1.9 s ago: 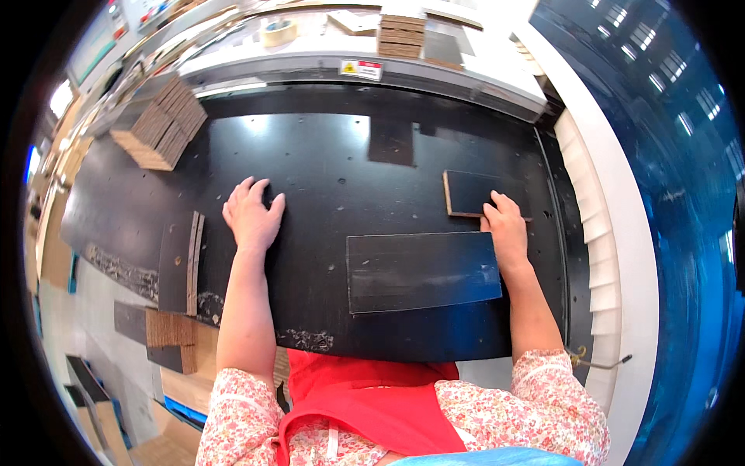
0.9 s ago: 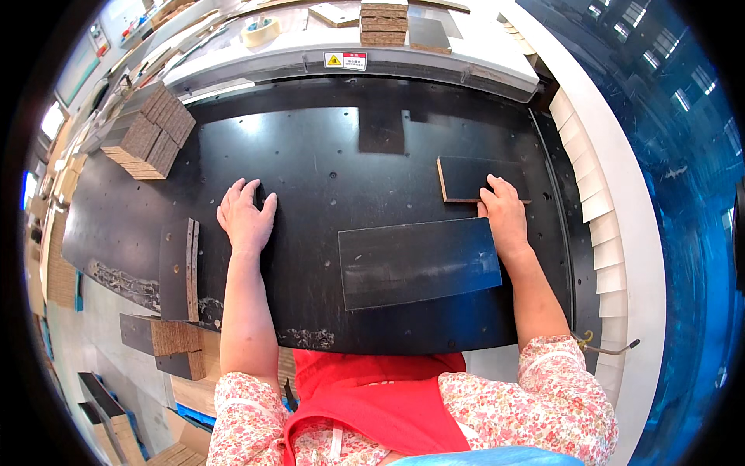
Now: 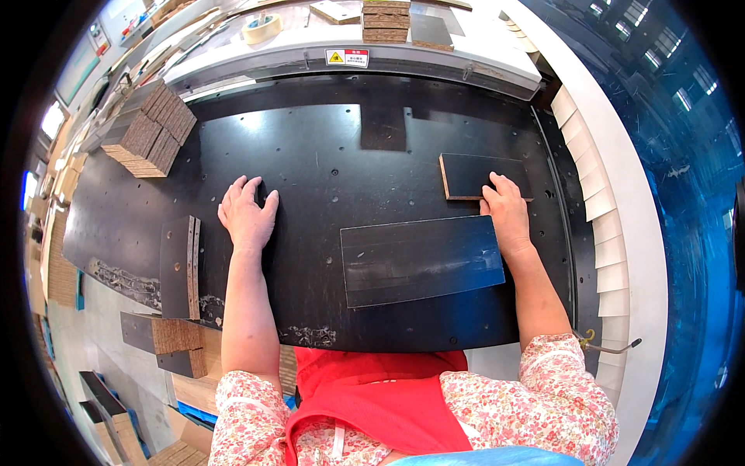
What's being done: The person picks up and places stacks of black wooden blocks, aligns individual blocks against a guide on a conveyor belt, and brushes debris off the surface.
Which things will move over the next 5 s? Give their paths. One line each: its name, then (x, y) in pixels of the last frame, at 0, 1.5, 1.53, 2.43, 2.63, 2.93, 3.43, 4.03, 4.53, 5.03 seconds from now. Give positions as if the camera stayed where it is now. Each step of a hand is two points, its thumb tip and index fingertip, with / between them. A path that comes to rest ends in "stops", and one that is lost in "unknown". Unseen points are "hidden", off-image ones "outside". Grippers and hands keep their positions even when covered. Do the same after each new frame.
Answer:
black laminated wooden block: (484, 177) (484, 177) (484, 177) (484, 177) (484, 177) (484, 177) (484, 177) (475, 160) (473, 160) (477, 148)
black wooden block with drilled holes: hidden hidden hidden (421, 81) (421, 81) (421, 81) (421, 81) (422, 84) (364, 122) (330, 141)

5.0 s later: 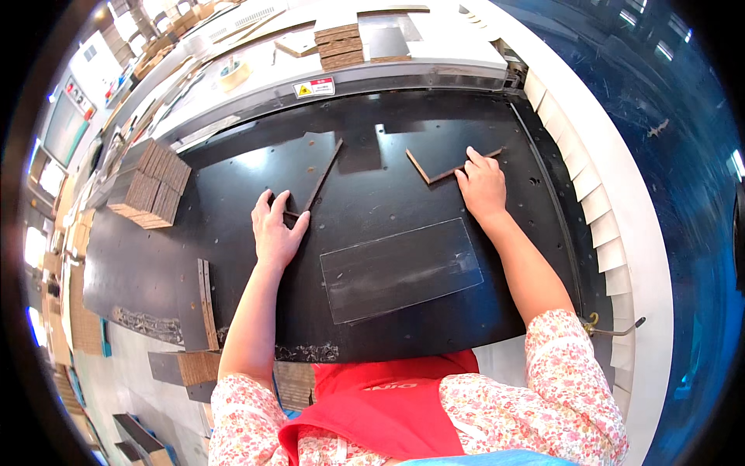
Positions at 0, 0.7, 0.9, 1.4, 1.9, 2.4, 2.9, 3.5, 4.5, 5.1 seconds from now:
black laminated wooden block: (452, 151) (493, 95) (494, 94) (492, 96) (491, 93) (499, 100) (499, 100) (499, 100) (499, 100) hidden
black wooden block with drilled holes: (310, 172) (312, 167) (313, 165) (310, 165) (312, 167) (360, 159) (530, 142) (541, 145) (551, 118) (515, 111)
left hand: (304, 216)/(286, 193) (302, 221)/(285, 196) (303, 220)/(285, 194) (303, 219)/(286, 195) (311, 217)/(295, 191) (319, 220)/(303, 188) (315, 213)/(306, 202) (311, 209)/(304, 203) stops
right hand: (458, 173)/(467, 168) (493, 108)/(500, 113) (493, 104)/(504, 108) (465, 105)/(488, 108) (454, 109)/(472, 101) (385, 184)/(380, 143) (527, 144)/(534, 137) (536, 145)/(541, 138) (548, 125)/(555, 126) (515, 113)/(525, 107)

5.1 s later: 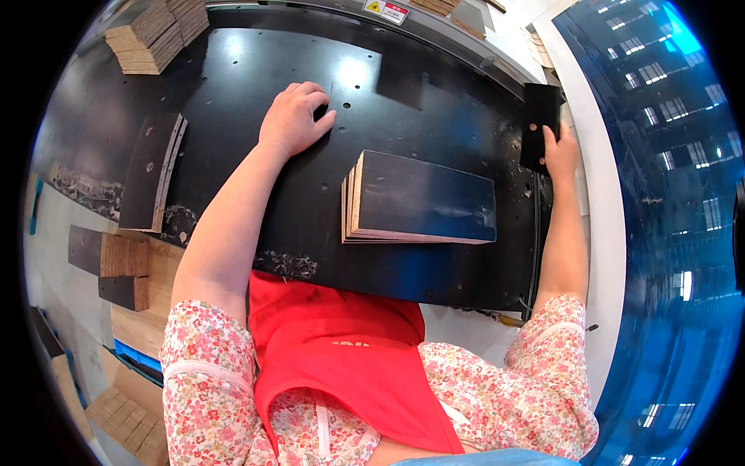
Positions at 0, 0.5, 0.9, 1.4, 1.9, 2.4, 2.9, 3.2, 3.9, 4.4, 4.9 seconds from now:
black wooden block with drilled holes: (540, 127) (504, 134) (526, 118) (518, 114) (489, 134) (502, 127) (446, 98) (408, 97) (142, 156) stops
left hand: (328, 112)/(322, 103) (330, 111)/(324, 103) (330, 112)/(324, 104) (329, 112)/(324, 104) (329, 112)/(324, 104) (332, 112)/(326, 106) (372, 118)/(398, 70) (369, 118)/(400, 62) (154, 184)/(116, 172) (158, 188)/(120, 173) (157, 192)/(111, 161)
right hand: (541, 128)/(549, 128) (509, 137)/(518, 137) (526, 126)/(528, 123) (511, 129)/(512, 124) (502, 141)/(512, 124) (513, 127)/(510, 119) (470, 93)/(472, 76) (457, 66)/(450, 52) (488, 154)/(484, 146) stops

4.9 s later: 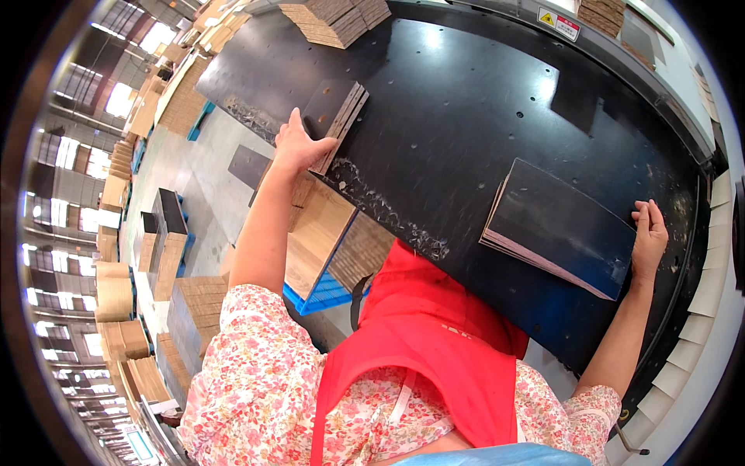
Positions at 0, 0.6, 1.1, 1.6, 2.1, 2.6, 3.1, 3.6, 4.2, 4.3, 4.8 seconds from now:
black laminated wooden block: (561, 226) (561, 226) (561, 226) (561, 226) (561, 226) (561, 226) (561, 226) (561, 226) (571, 230) (575, 234) (577, 236)
left hand: (331, 143)/(291, 108) (331, 145)/(293, 109) (331, 150)/(297, 106) (321, 146)/(297, 100) (320, 138)/(285, 103) (314, 161)/(292, 113) (322, 132)/(284, 113) (309, 120)/(277, 100) (496, 247)/(547, 178) (501, 247)/(551, 181) (504, 248)/(550, 185)

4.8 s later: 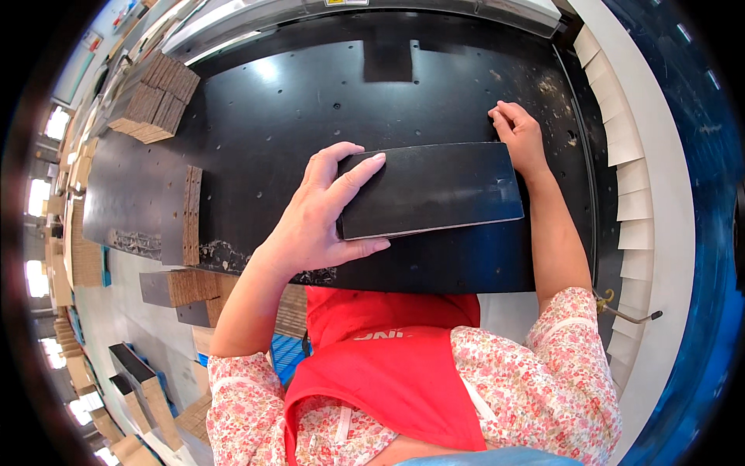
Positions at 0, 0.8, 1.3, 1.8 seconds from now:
black laminated wooden block: (431, 189) (386, 84) (318, 65) (325, 88)
left hand: (377, 240)/(380, 158) (281, 100)/(336, 106) (255, 100)/(324, 102) (303, 111)/(319, 121)

